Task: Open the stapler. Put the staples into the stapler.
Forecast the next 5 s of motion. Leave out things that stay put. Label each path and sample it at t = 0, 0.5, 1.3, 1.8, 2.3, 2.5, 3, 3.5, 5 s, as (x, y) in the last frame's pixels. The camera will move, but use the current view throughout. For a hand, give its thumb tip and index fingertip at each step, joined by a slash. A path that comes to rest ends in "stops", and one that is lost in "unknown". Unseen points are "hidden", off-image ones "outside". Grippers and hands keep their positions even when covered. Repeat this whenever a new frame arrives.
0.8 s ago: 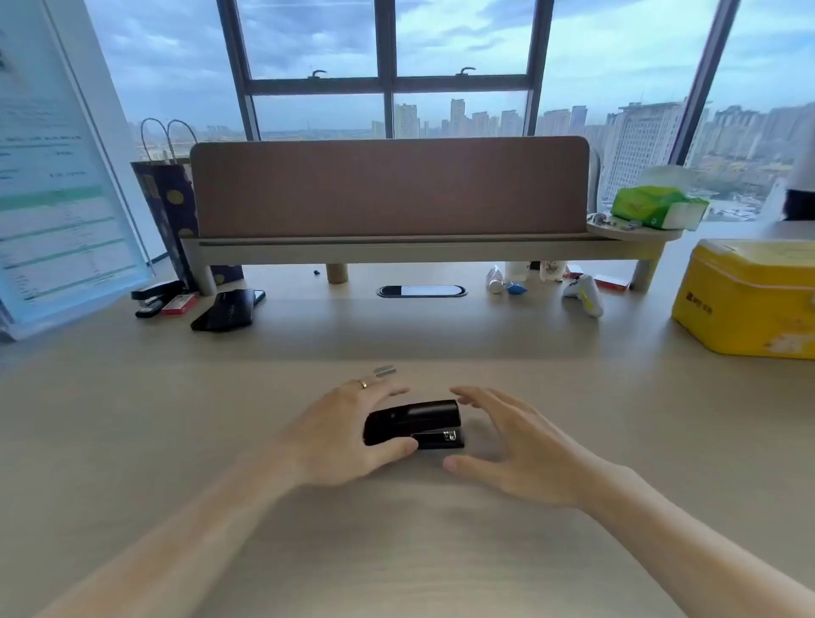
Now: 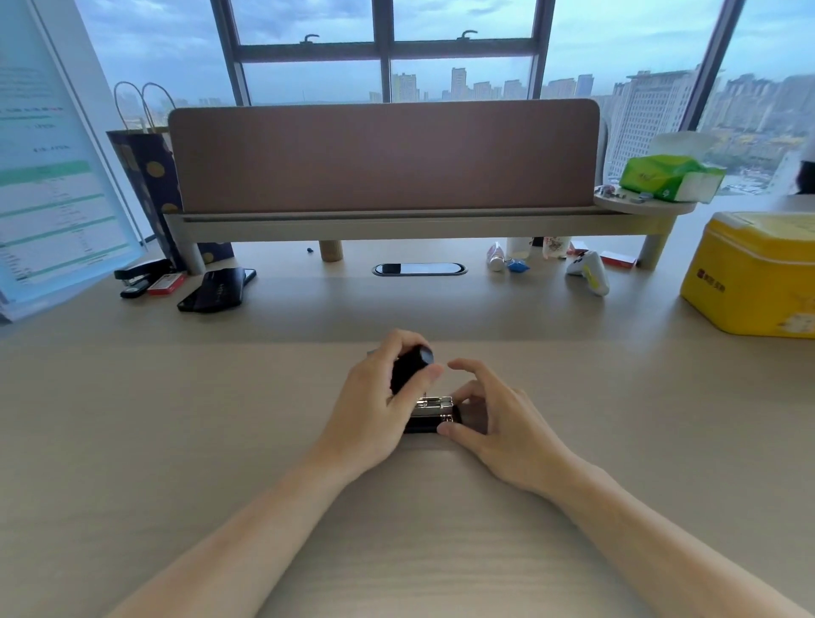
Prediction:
black stapler: (419, 410) (396, 415) (394, 415) (395, 415) (389, 415) (389, 415) (389, 415) (389, 415) (400, 419)
silver strip of staples: (378, 353) (378, 353) (378, 353) (378, 353) (378, 353) (379, 349) (396, 344) (417, 350) (427, 398)
left hand: (434, 368)/(429, 360) (311, 344)/(330, 349) (357, 414)/(369, 395) (359, 422)/(368, 397) (377, 350)/(372, 336) (382, 356)/(375, 347) (395, 345)/(392, 342) (420, 354)/(417, 348) (418, 398)/(422, 398)
right hand: (440, 425)/(446, 364) (441, 425)/(442, 377) (442, 425)/(441, 376) (442, 425)/(443, 373) (441, 408)/(445, 380) (446, 376)/(439, 380) (431, 340)/(428, 353) (425, 339)/(424, 355) (448, 409)/(445, 405)

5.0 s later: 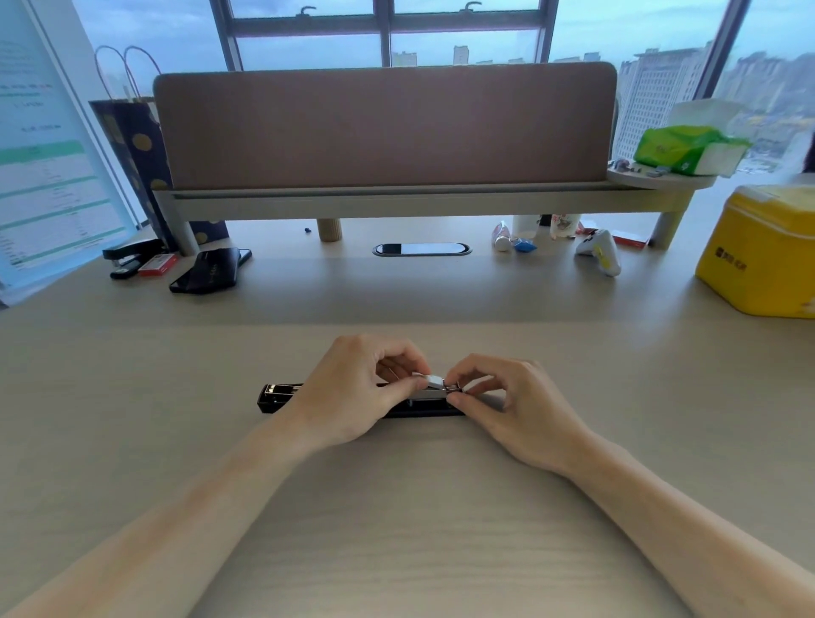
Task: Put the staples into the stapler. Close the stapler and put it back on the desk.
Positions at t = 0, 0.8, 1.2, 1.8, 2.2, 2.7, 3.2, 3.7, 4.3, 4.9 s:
black stapler: (402, 403) (402, 402) (407, 399) (393, 398) (395, 395) (403, 391) (415, 391) (422, 392) (428, 395) (418, 389)
left hand: (422, 381)/(427, 381) (418, 386)/(428, 381) (406, 399)/(411, 391) (345, 415)/(351, 387) (340, 403)/(361, 377) (402, 364)/(395, 328) (446, 390)/(452, 370) (450, 333)/(418, 374) (465, 340)/(429, 390) (398, 413)/(386, 378)
right hand: (453, 393)/(450, 388) (455, 394)/(455, 392) (457, 393)/(457, 389) (456, 395)/(447, 374) (460, 392)/(449, 384) (462, 393)/(451, 377) (457, 393)/(459, 345) (449, 405)/(457, 336) (448, 411)/(461, 333) (437, 421)/(453, 341)

